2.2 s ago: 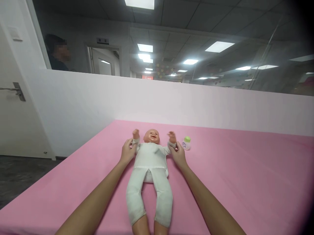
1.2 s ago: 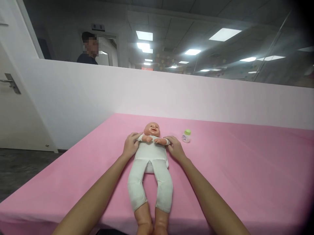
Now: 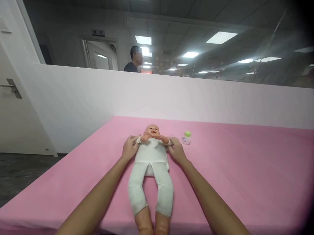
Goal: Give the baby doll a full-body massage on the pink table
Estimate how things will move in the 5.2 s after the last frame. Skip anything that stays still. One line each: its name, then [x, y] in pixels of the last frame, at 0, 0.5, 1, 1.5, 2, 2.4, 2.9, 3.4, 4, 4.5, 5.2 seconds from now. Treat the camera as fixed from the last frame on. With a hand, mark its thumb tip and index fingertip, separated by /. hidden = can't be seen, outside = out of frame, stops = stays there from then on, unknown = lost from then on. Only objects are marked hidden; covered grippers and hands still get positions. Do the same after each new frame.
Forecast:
left hand: [138, 141]/[140, 136] [135, 138]/[135, 138] [134, 137]/[134, 138] [139, 142]/[142, 137] [139, 140]/[140, 139] [140, 140]/[141, 141] [140, 138]/[140, 143] [140, 140]/[142, 138] [139, 141]/[142, 139] [139, 136]/[139, 141] [140, 139]/[141, 138]
right hand: [169, 144]/[166, 140] [172, 140]/[173, 138] [174, 139]/[176, 136] [167, 144]/[165, 140] [169, 142]/[167, 139] [168, 141]/[167, 141] [169, 139]/[166, 141] [168, 142]/[166, 140] [168, 142]/[166, 139] [170, 137]/[168, 140] [169, 140]/[167, 137]

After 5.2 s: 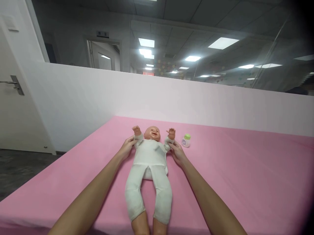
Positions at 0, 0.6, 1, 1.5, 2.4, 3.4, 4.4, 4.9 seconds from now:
right hand: [168, 142]/[167, 139] [168, 141]/[166, 140] [168, 141]/[166, 143] [168, 141]/[166, 144] [168, 142]/[167, 140] [170, 140]/[165, 144] [170, 136]/[165, 147] unknown

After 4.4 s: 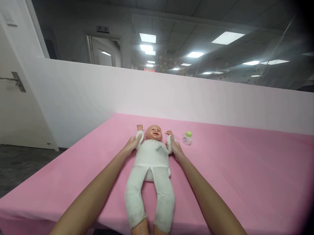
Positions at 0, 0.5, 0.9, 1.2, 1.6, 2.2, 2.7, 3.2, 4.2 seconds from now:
left hand: [143, 134]/[143, 141] [143, 139]/[143, 138] [143, 138]/[141, 141] [139, 133]/[138, 132] [143, 135]/[144, 135] [146, 137]/[147, 137] [145, 136]/[145, 139] [143, 135]/[144, 140] [143, 139]/[144, 137]

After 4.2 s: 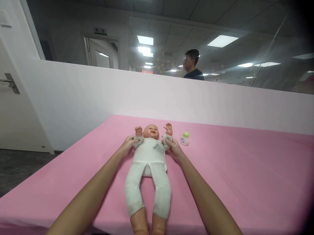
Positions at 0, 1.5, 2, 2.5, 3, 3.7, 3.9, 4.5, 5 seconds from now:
left hand: [141, 141]/[141, 138] [134, 135]/[135, 132] [129, 137]/[127, 140] [122, 168]/[125, 156] [130, 194]/[144, 180] [140, 173]/[150, 168] [147, 162]/[156, 157] [143, 156]/[153, 153] [142, 160]/[150, 152]
right hand: [166, 138]/[164, 139] [173, 138]/[173, 131] [169, 142]/[171, 131] [170, 141]/[170, 132] [172, 142]/[172, 132] [177, 143]/[184, 136] [182, 142]/[188, 136] [177, 144]/[176, 147] [171, 139]/[171, 140]

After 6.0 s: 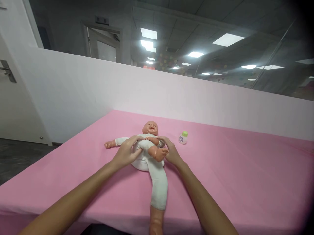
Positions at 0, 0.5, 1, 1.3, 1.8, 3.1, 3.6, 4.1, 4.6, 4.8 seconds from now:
left hand: [141, 148]/[146, 141] [140, 149]/[144, 144] [138, 152]/[144, 147] [140, 148]/[143, 143] [141, 148]/[143, 144] [141, 146]/[143, 141] [140, 148]/[142, 144] [136, 151]/[142, 147] [139, 149]/[147, 144] [140, 151]/[147, 144]
right hand: [159, 148]/[157, 138] [160, 145]/[159, 137] [164, 140]/[164, 137] [158, 146]/[158, 140] [158, 145]/[159, 140] [157, 146]/[155, 141] [159, 145]/[158, 140] [160, 143]/[160, 139] [157, 147]/[156, 142] [157, 147]/[156, 142]

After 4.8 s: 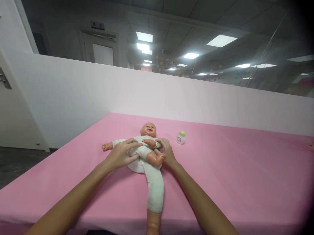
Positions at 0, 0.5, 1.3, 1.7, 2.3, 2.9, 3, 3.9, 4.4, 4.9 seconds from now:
left hand: [137, 153]/[144, 145] [135, 150]/[140, 146] [135, 148]/[141, 145] [135, 148]/[138, 143] [136, 149]/[139, 145] [135, 149]/[139, 144] [135, 150]/[140, 146] [136, 149]/[141, 146] [137, 149]/[142, 145] [136, 152]/[140, 150]
right hand: [155, 148]/[154, 143] [156, 147]/[155, 142] [157, 145]/[157, 140] [155, 145]/[156, 140] [154, 147]/[153, 142] [153, 147]/[152, 143] [154, 145]/[154, 142] [154, 146]/[155, 143] [155, 146]/[156, 142] [159, 142]/[159, 139]

